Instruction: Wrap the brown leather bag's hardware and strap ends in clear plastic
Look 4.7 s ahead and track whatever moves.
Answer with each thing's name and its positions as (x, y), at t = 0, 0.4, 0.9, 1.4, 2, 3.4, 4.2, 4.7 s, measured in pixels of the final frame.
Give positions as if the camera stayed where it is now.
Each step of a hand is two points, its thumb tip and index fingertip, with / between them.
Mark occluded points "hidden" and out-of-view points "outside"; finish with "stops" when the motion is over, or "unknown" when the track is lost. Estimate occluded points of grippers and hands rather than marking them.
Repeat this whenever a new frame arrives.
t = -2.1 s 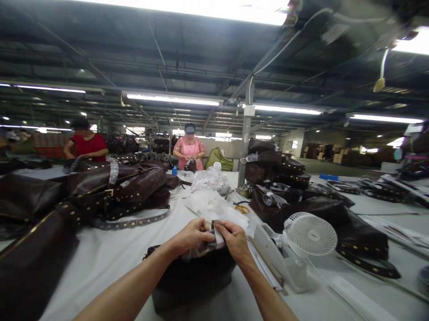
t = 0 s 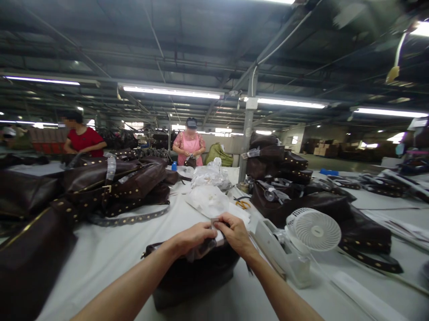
brown leather bag with folded, plastic-wrapped strap: (194, 275) (194, 271) (195, 270) (196, 270) (201, 266) (206, 261) (194, 274) (189, 273)
left hand: (215, 237)/(219, 235) (213, 235)/(214, 235) (214, 239)/(215, 239) (216, 233)/(213, 238) (220, 235)/(217, 239) (219, 229)/(213, 229) (219, 240)/(218, 242) (217, 240)/(217, 243)
right hand: (216, 223)/(215, 228) (216, 222)/(216, 228) (223, 235)/(215, 236) (220, 242)/(213, 239) (261, 227)/(255, 222) (298, 247)/(300, 251) (224, 238)/(224, 249) (217, 239)/(221, 254)

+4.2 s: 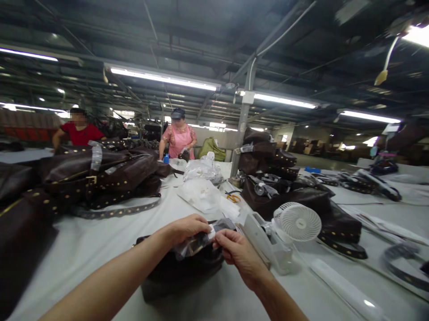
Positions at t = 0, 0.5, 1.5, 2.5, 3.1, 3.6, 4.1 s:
brown leather bag with folded, plastic-wrapped strap: (182, 267) (178, 266) (181, 266) (182, 274) (183, 276) (188, 279) (183, 283)
white paper band: (211, 233) (209, 232) (209, 232) (213, 235) (211, 237) (216, 244) (219, 247)
left hand: (209, 233)/(208, 235) (207, 233)/(207, 236) (211, 230)/(206, 233) (217, 232)/(209, 238) (218, 234)/(211, 240) (221, 240)/(214, 245) (223, 237)/(221, 249)
right hand: (214, 232)/(214, 242) (207, 232)/(211, 246) (211, 243)/(212, 247) (210, 244)/(215, 251) (216, 245)/(217, 253) (224, 264)/(221, 257) (224, 255)/(229, 272)

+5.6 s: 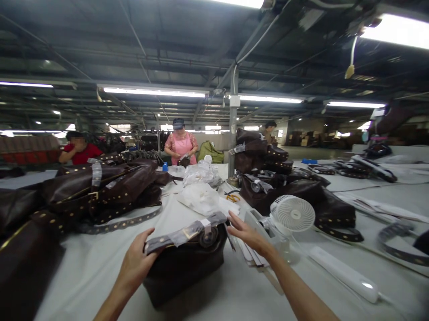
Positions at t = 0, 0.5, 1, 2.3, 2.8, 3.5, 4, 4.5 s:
brown leather bag with folded, plastic-wrapped strap: (186, 266) (180, 261) (181, 263) (187, 276) (188, 274) (184, 272) (180, 277) (175, 277)
white paper band: (206, 226) (193, 231) (194, 231) (179, 247) (180, 243) (181, 247) (181, 243) hidden
left hand: (159, 245)/(155, 231) (139, 241)/(146, 229) (138, 244)/(147, 232) (206, 238)/(205, 240) (207, 236)/(205, 240) (213, 238)/(205, 241) (204, 244)/(203, 238) (187, 257)/(190, 241)
right hand: (225, 228)/(226, 212) (224, 225)/(217, 220) (214, 224)/(219, 227) (211, 253)/(210, 240) (211, 253)/(214, 243) (207, 252)/(212, 242) (208, 238)/(211, 246) (207, 239)/(210, 248)

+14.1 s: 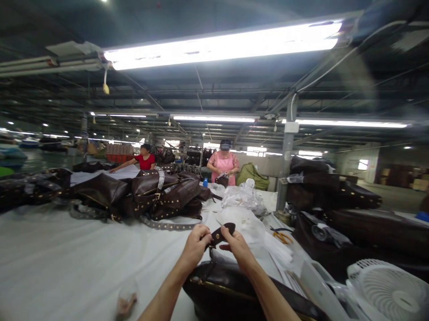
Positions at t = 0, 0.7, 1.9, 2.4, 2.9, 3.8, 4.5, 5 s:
brown leather bag with studded strap and gold zipper: (238, 294) (233, 307) (241, 266) (239, 293) (237, 303) (237, 284) (240, 250) (249, 256)
clear plastic strap sleeve: hidden (290, 269) hidden outside outside (112, 210) (209, 205) (219, 210)
left hand: (212, 236)/(211, 242) (179, 232)/(175, 219) (244, 270)/(249, 255) outside outside (112, 221)/(111, 221) (203, 204)/(207, 204) (217, 215)/(222, 204)
right hand: (222, 225)/(218, 233) (271, 206)/(268, 210) unknown

